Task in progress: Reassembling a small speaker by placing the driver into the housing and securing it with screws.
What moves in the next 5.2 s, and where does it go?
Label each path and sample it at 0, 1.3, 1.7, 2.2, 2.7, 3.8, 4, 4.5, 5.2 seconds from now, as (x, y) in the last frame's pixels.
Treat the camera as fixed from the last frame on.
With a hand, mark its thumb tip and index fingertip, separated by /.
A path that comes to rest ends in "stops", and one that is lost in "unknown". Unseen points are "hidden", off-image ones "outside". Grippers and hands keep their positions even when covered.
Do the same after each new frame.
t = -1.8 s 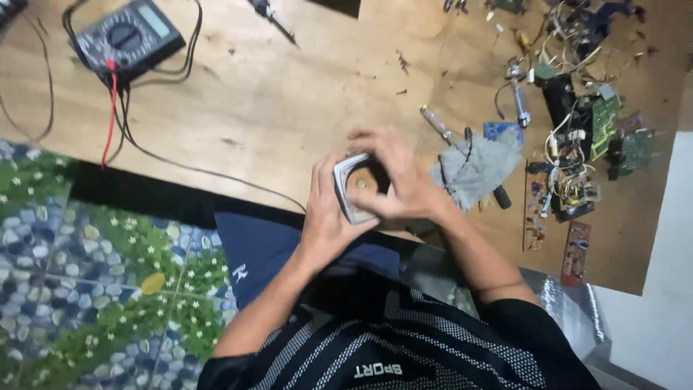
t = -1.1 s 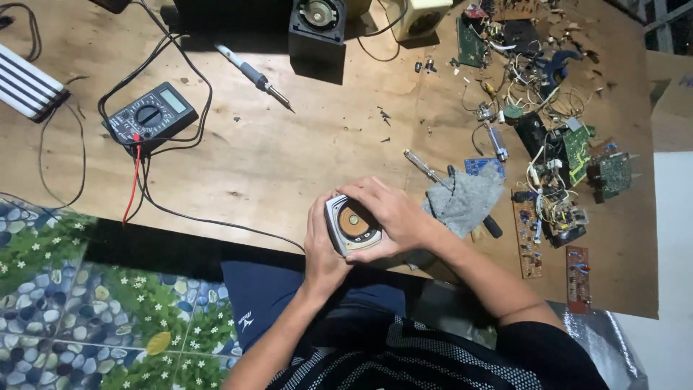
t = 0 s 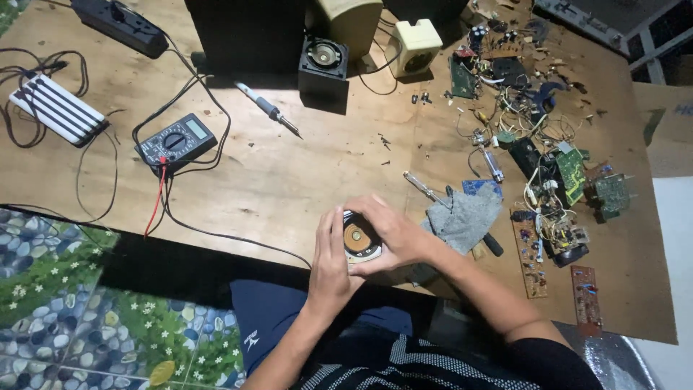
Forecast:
left hand: (364, 266)/(340, 208) (384, 256)/(338, 212) (384, 253)/(336, 211) (385, 256)/(336, 212) (383, 258)/(337, 211) (376, 262)/(338, 207) stops
right hand: (348, 273)/(340, 207) (381, 165)/(382, 142) (381, 162)/(380, 153) (387, 166)/(385, 159) (391, 170)/(393, 171) (372, 213)/(368, 204) (370, 211)/(371, 209) (370, 209)/(367, 205) (364, 207)/(373, 207)

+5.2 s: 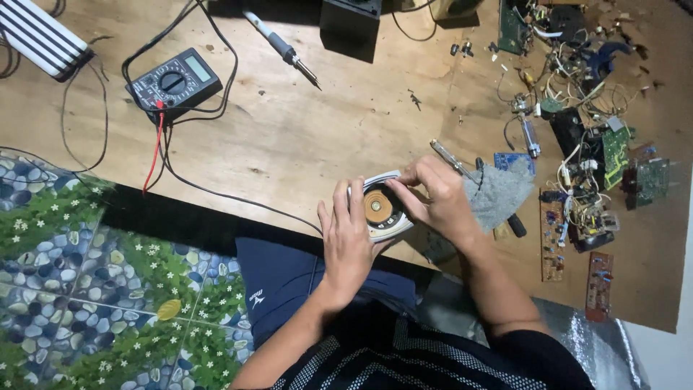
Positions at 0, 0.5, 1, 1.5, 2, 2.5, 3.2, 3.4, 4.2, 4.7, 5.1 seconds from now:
clear-handled screwdriver: (450, 159) (447, 161) (497, 139) (451, 169) (434, 169) (433, 170) (414, 173) (415, 174) (420, 182) (421, 181) (422, 173)
left hand: (393, 240)/(360, 177) (396, 242)/(361, 178) (407, 231)/(359, 183) (403, 233)/(358, 182) (400, 234)/(358, 181) (398, 234)/(358, 181) (394, 237)/(360, 180) stops
right hand: (391, 182)/(401, 182) (444, 168)/(447, 154) (486, 151)/(517, 110) (446, 171)/(488, 152) (432, 174)/(457, 153) (432, 173)/(458, 154) (403, 174)/(419, 154) (403, 168)/(420, 153) (406, 175)/(419, 162) (411, 172)/(418, 158) (411, 163)/(423, 142)

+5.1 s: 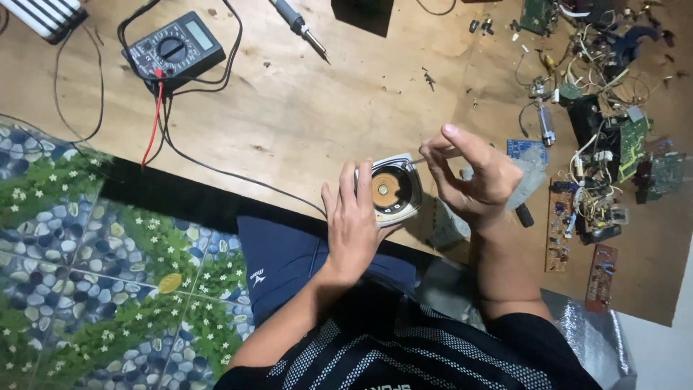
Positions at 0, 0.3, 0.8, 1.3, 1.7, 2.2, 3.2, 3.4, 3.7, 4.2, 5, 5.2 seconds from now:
right hand: (426, 144)/(443, 121) (431, 153)/(446, 122) (424, 154)/(435, 137) (426, 150)/(442, 129) (425, 149)/(436, 131) (422, 155)/(437, 123) (422, 155)/(429, 140) (414, 162)/(433, 125) (425, 153)/(438, 130) (419, 158)/(427, 132) (427, 156)/(438, 127) (431, 145)/(443, 124)

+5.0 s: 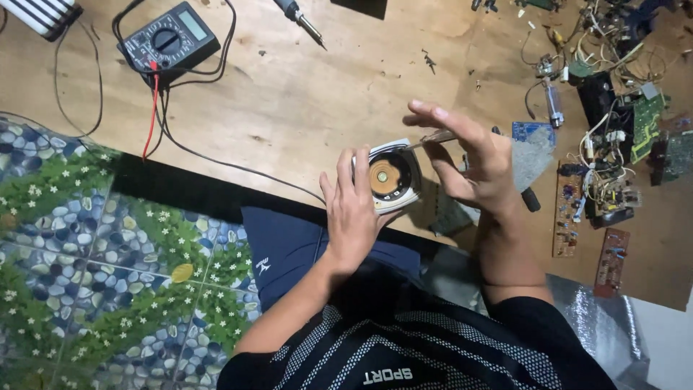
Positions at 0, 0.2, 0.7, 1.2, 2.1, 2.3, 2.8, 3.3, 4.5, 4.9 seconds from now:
clear-handled screwdriver: (437, 138) (441, 134) (439, 134) (437, 135) hidden hidden hidden (475, 122) (441, 139) (436, 138)
left hand: (401, 210)/(364, 146) (399, 208)/(364, 145) (398, 207)/(364, 145) (398, 207)/(364, 144) (398, 209)/(361, 146) (397, 210)/(361, 145) (397, 209)/(361, 146) (409, 203)/(359, 149) stops
right hand: (422, 138)/(430, 108) (426, 127)/(436, 105) (421, 128)/(425, 108) (416, 136)/(423, 100) (458, 131)/(444, 117) (396, 155)/(403, 143) (403, 150)/(405, 150) (460, 122)/(454, 100) (450, 125)/(453, 100) (425, 136)/(442, 126)

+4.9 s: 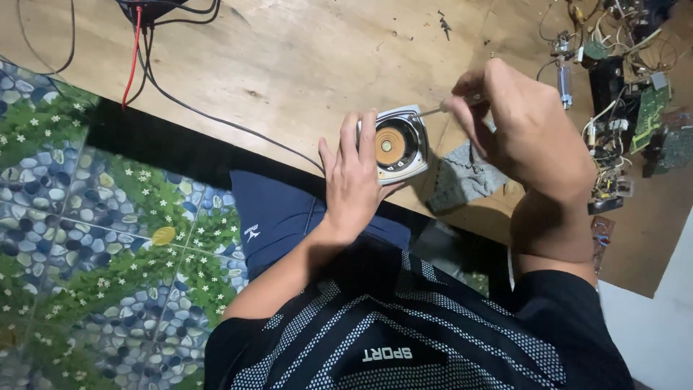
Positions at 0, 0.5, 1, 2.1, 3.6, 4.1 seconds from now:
clear-handled screwdriver: (457, 106) (460, 111) hidden hidden hidden (510, 93)
left hand: (410, 177)/(368, 112) (422, 178)/(363, 110) (423, 176)/(363, 109) (387, 160)/(363, 113) (415, 164)/(372, 101) (413, 166)/(372, 103)
right hand: (446, 103)/(466, 94) (449, 121)/(455, 99) (405, 183)/(411, 96) (406, 175)/(415, 102) (417, 117)/(423, 102) (536, 76)/(528, 58)

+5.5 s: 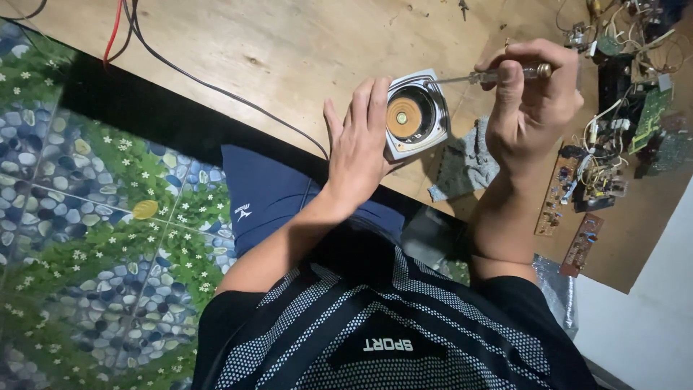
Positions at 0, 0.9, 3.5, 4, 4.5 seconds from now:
clear-handled screwdriver: (493, 76) (490, 62) hidden (472, 54) hidden
left hand: (409, 154)/(383, 77) (409, 151)/(383, 77) (423, 147)/(387, 75) stops
right hand: (512, 62)/(516, 51) (486, 45)/(506, 44) unknown

